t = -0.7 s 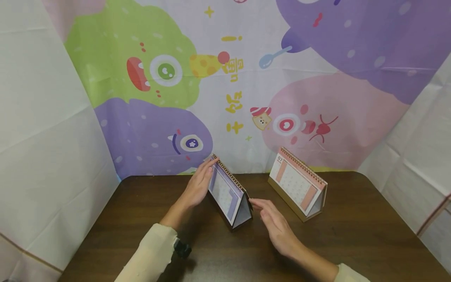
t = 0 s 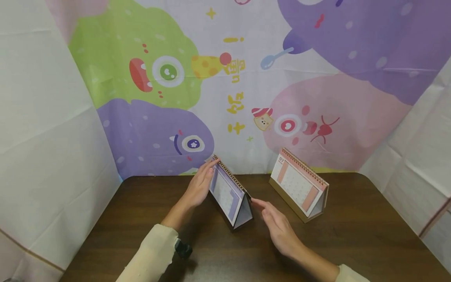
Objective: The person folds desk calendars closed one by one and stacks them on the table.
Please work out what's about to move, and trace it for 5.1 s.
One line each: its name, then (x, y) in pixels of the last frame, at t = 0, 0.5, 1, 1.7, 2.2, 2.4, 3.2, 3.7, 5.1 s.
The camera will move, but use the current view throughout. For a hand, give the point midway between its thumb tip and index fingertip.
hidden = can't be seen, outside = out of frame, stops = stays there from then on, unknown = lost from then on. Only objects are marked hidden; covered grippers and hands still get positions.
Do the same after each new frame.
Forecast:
brown 2027 desk calendar: (230, 193) (230, 193) (230, 193) (232, 190) (232, 188) (232, 187) (231, 185) (230, 185) (220, 185)
right hand: (253, 202) (255, 196) (254, 195) (257, 187) (256, 183) (255, 182) (247, 185) (244, 187) (235, 200)

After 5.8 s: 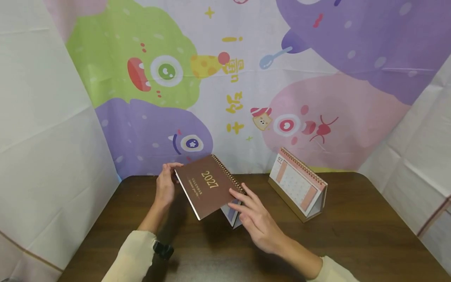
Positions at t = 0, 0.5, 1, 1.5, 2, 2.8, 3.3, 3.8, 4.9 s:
brown 2027 desk calendar: (214, 189) (217, 191) (222, 192) (225, 192) stops
left hand: (174, 163) (182, 170) (193, 174) (193, 170) (201, 169) (202, 169) (198, 171) stops
right hand: (231, 206) (232, 209) (232, 210) (233, 207) (238, 201) (240, 199) (244, 195) (244, 193) (248, 191)

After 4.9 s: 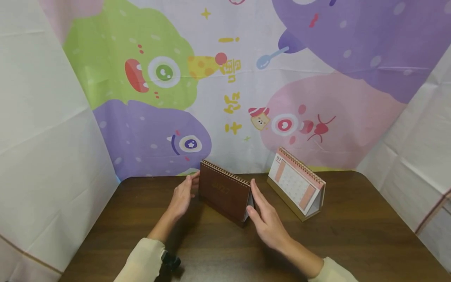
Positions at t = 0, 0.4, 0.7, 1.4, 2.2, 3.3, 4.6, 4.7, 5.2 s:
brown 2027 desk calendar: (225, 193) (226, 193) (228, 194) (230, 195) (230, 194) (235, 194) stops
left hand: (195, 172) (194, 174) (195, 176) (195, 180) (197, 173) (202, 179) stops
right hand: (247, 191) (250, 189) (252, 185) (257, 182) (254, 185) (261, 179) stops

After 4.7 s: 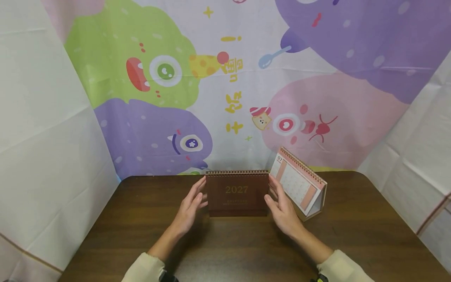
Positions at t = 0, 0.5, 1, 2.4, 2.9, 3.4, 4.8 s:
brown 2027 desk calendar: (237, 193) (238, 194) (239, 195) (241, 198) (243, 205) (243, 211) (246, 221)
left hand: (203, 182) (204, 181) (204, 179) (204, 177) (206, 182) (208, 186) (212, 196)
right hand: (263, 182) (265, 180) (267, 179) (269, 179) (268, 182) (268, 184) (261, 193)

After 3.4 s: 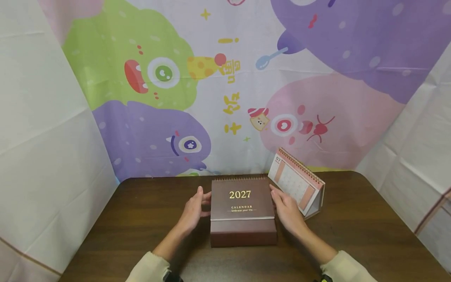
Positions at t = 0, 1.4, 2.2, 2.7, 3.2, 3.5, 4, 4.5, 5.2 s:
brown 2027 desk calendar: (242, 211) (245, 222) stops
left hand: (207, 187) (211, 197) (212, 192) (227, 198) (236, 212) (236, 214) unknown
right hand: (267, 185) (260, 194) (257, 192) (247, 196) (240, 208) (238, 212) (239, 215) unknown

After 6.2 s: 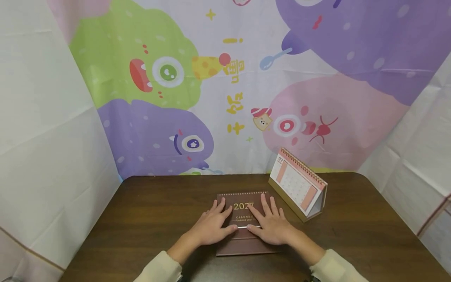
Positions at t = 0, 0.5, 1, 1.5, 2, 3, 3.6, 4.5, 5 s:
brown 2027 desk calendar: (247, 222) (247, 223) (247, 223) (247, 223) (247, 222) (245, 218) (236, 219) (210, 220) (202, 221)
left hand: (233, 212) (222, 203) (221, 203) (224, 205) (224, 210) (223, 210) (215, 209) (195, 206) (186, 204)
right hand: (244, 210) (254, 205) (256, 205) (255, 204) (258, 202) (254, 206) (247, 207) (223, 208) (215, 208)

